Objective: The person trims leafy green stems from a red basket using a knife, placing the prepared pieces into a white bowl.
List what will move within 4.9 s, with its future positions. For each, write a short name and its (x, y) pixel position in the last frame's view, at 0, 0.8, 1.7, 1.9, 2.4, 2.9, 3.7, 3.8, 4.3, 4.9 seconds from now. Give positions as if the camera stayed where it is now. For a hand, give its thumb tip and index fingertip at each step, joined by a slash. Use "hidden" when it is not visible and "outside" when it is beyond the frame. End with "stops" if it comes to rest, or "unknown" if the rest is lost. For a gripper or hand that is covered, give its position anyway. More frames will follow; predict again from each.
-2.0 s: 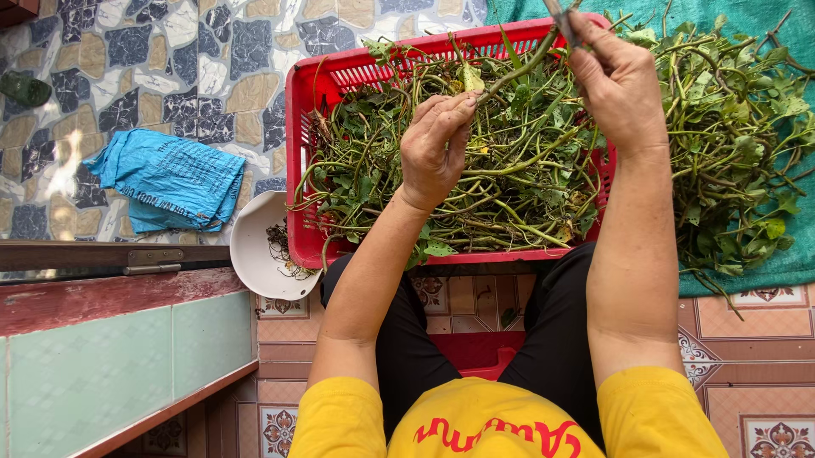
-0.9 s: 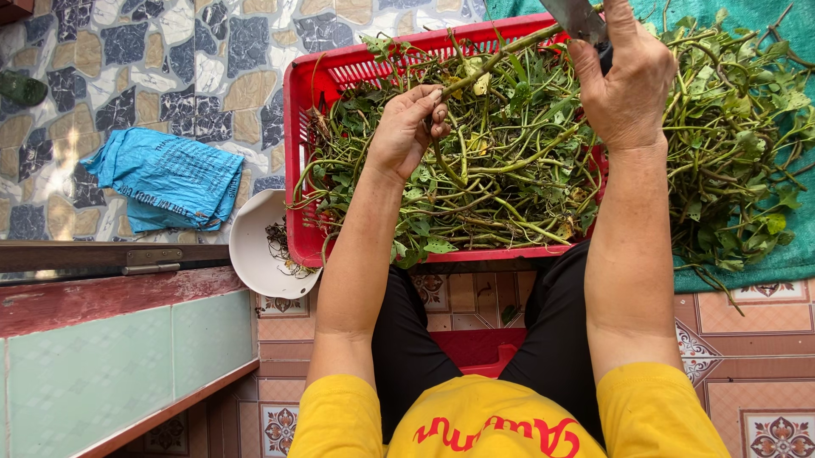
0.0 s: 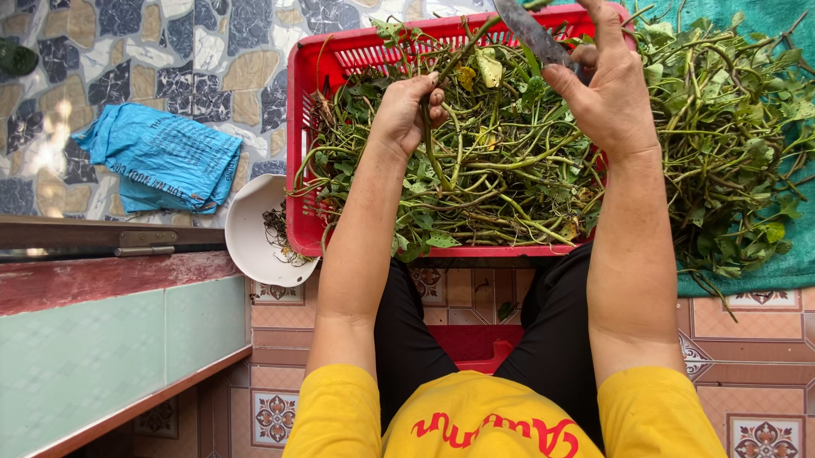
knife with black handle: (555, 56) (624, 21) (625, 6) (591, 12) (629, 8) (513, 89) (524, 87) (525, 87) (531, 86) (563, 58)
long thick green stem: (456, 59) (478, 63) (510, 68) (497, 66) (483, 55) (516, 40) (563, 77) (565, 94) (536, 70) (533, 43)
left hand: (432, 72)/(439, 82) (451, 85)/(458, 100) (476, 97)/(481, 115) (465, 86)/(472, 104) (453, 80)/(459, 96) (454, 78)/(462, 87) (532, 118)/(532, 113) (521, 121)/(521, 117) (508, 101)/(516, 89) (487, 84)/(489, 75)
right hand: (547, 76)/(586, 4) (626, 16)/outside (616, 7)/outside (587, 23)/outside (629, 8)/(616, 7) (510, 105)/(536, 13) (645, 14)/(680, 1) outside (537, 96)/(562, 33) (624, 28)/outside

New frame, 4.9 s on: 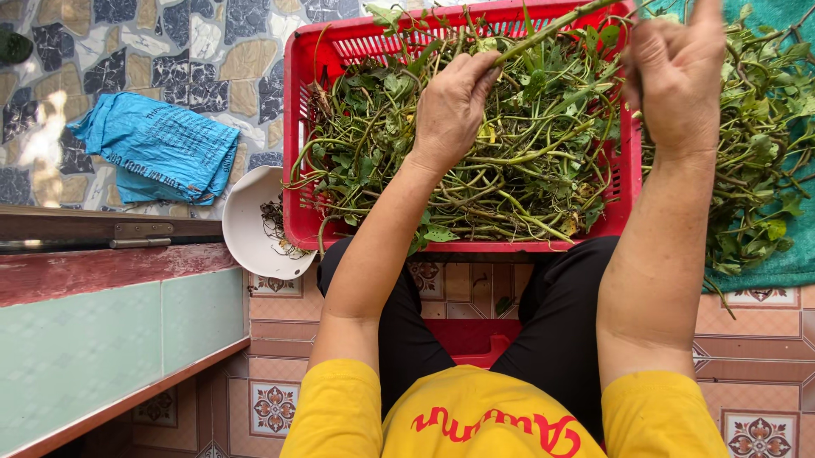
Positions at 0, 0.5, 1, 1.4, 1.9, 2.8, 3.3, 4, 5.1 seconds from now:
knife with black handle: (572, 51) (605, 23) (618, 15) (571, 36) (520, 59) (549, 47) (623, 14) (539, 61) hidden
long thick green stem: (541, 34) (502, 20) (538, 41) (513, 38) (549, 32) (553, 15) (564, 23) (529, 44) hidden
left hand: (492, 76)/(495, 67) (477, 60)/(496, 70) (495, 80)/(511, 97) (474, 74)/(487, 94) (481, 77)/(489, 106) (480, 78)/(492, 99) (487, 77)/(501, 95) (498, 90)/(505, 87) (435, 56)/(440, 58)
right hand: (640, 20)/outside (602, 36)/outside (614, 29)/outside (575, 58)/outside (523, 74)/(530, 28) (557, 63)/(584, 31) (623, 25)/(638, 20) (553, 76)/(557, 10) (526, 103)/(526, 120)

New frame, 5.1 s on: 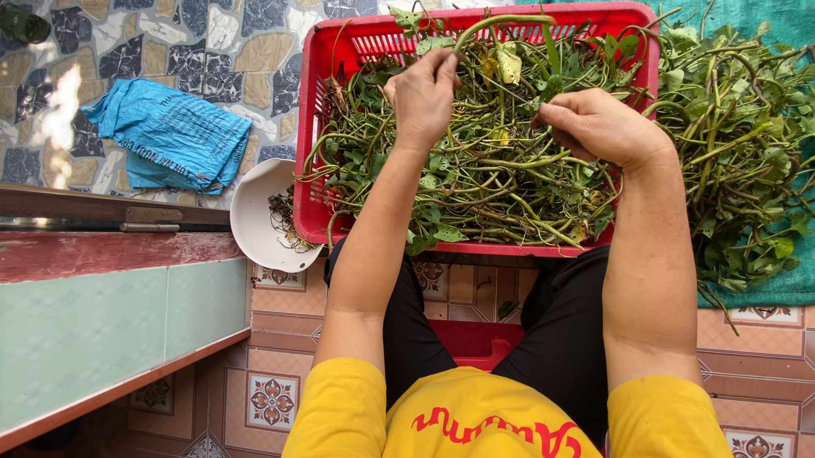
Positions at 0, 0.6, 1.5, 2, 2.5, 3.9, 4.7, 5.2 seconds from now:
knife with black handle: hidden (526, 74) (567, 62) (590, 55) hidden (545, 74) (555, 93) (697, 68)
curved green stem: (490, 20) (527, 59) hidden hidden hidden hidden hidden hidden
thin green stem: hidden hidden hidden hidden hidden (565, 56) (542, 46) hidden
left hand: (451, 57)/(456, 59) (480, 65)/(504, 69) (493, 90)/(499, 91) (524, 94)/(526, 84) (524, 96)/(508, 78) (496, 76)/(496, 76) (521, 81)/(520, 79) (497, 118)/(484, 111)
right hand: (541, 107)/(540, 124) (535, 82)/(539, 56) (723, 7)/(716, 9) (561, 59)/(568, 61) (649, 27)/(656, 38) (548, 92)/(564, 35) (554, 51)/(546, 49) (725, 25)/(738, 25)

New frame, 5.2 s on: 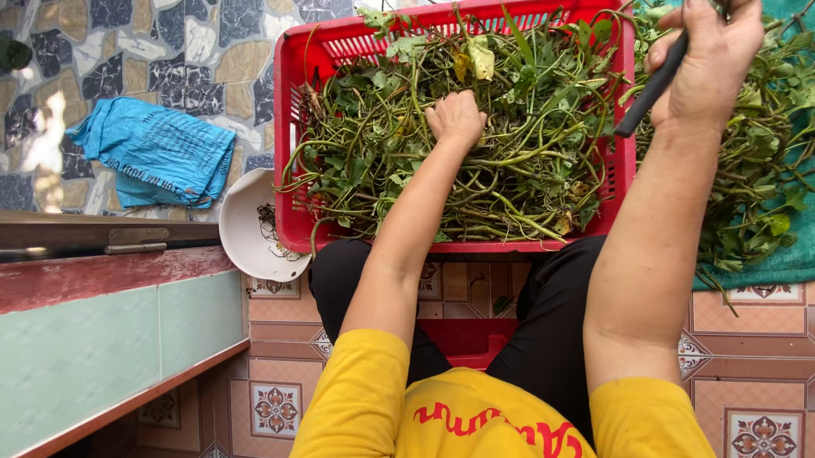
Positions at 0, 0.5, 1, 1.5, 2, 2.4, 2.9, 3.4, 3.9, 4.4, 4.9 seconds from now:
knife with black handle: (681, 45) (661, 70) (636, 16) (658, 30) (541, 6) outside (526, 55) (514, 35) (535, 49) (695, 113) (582, 16)
bent green stem with brown end: hidden (479, 71) (534, 40) (522, 2) outside (500, 14) (491, 1) (518, 34) (513, 47) hidden hidden
left hand: (484, 110)/(471, 104) outside (494, 95)/(487, 96) (479, 76)/(490, 52) (465, 52)/(465, 49) (482, 69)/(484, 68) (465, 68)/(474, 69) (502, 86)/(506, 82) (504, 74)/(507, 68) (411, 92)/(399, 91) (453, 72)/(451, 71)
right hand: outside outside outside/(590, 4) outside (572, 28)/outside (551, 11)/outside (524, 74)/outside (515, 48)/(544, 23) (517, 38)/(530, 33) outside (557, 32)/(555, 23)

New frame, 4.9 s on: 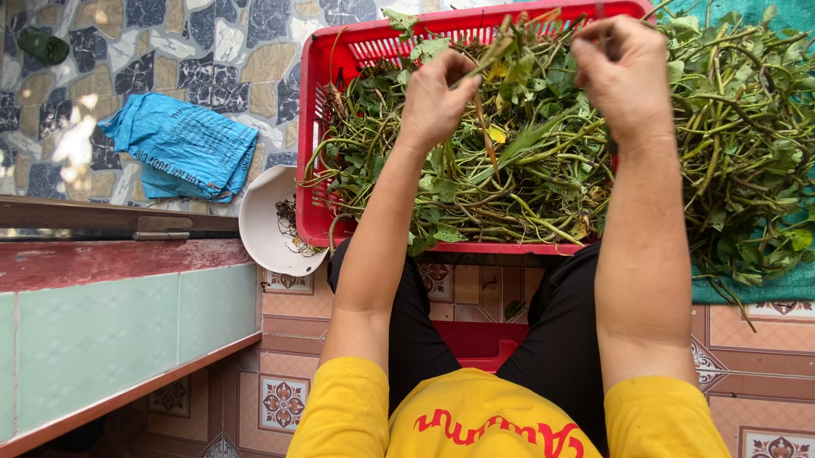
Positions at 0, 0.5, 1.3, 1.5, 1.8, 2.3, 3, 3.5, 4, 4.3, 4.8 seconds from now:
knife with black handle: (601, 32) (559, 51) (606, 25) (585, 32) (638, 23) (538, 80) (608, 38) (590, 45) (544, 32) (572, 26) (542, 62)
thin yellowish stalk with narrow leaves: (490, 57) (467, 50) outside (445, 23) (568, 107) (573, 140) (143, 39) hidden hidden hidden hidden
brownish green stem: hidden hidden hidden hidden hidden hidden hidden hidden (513, 33) (501, 25) (556, 48)
left hand: (472, 81)/(470, 81) (450, 72)/(448, 72) (334, 36)/(338, 23) (432, 60)/(440, 50) (509, 127)/(520, 89) (497, 67)/(504, 44) (201, 69)/(173, 52) (424, 82)/(409, 59) (471, 52)/(472, 45) (443, 51)/(443, 38) (486, 63)/(486, 44)
right hand: (576, 46)/(574, 38) (538, 64)/(553, 38) (575, 33)/(592, 3) (559, 44)/outside (596, 24)/(605, 9) (526, 89)/(527, 61) (602, 53)/(605, 47) (567, 79)/(586, 43) (553, 47)/(555, 32) (572, 40)/outside (553, 63)/(566, 37)

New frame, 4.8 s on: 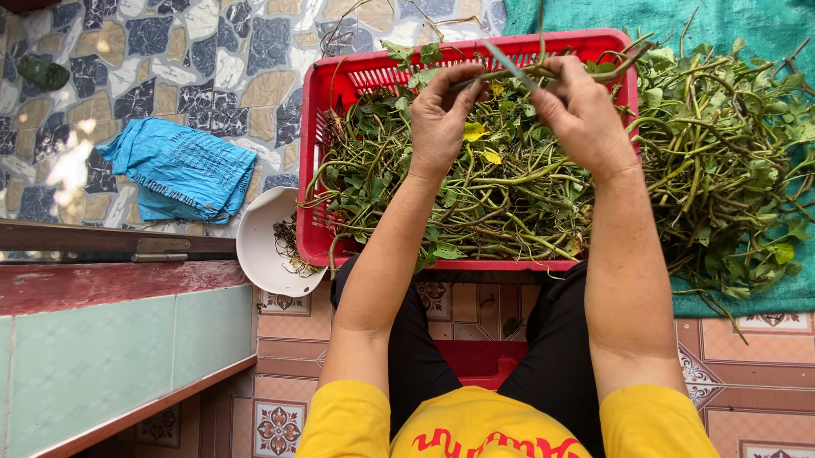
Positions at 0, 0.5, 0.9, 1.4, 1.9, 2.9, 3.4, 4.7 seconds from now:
knife with black handle: (528, 84) (571, 79) (613, 74) (541, 81) (569, 60) (551, 75) (569, 99) (572, 68)
light green leafy stem: hidden (499, 92) (494, 45) (556, 66) (658, 48) hidden hidden hidden
curved green-brown stem: hidden hidden hidden hidden hidden (488, 101) (478, 86) (512, 79)
left hand: (476, 85)/(476, 68) (486, 122)/(484, 130) (446, 75)/(461, 79) (472, 88)/(487, 93) (505, 121)/(515, 124) (486, 85)/(497, 81) (479, 82)/(479, 77) (500, 87)/(510, 85)
right hand: (538, 85)/(549, 61) (664, 51)/(692, 20) (605, 53)/(616, 5) (539, 98)/(554, 60) (574, 64)/(592, 51) (559, 86)/(560, 71) (555, 66)/(542, 51) (574, 84)/(590, 43)

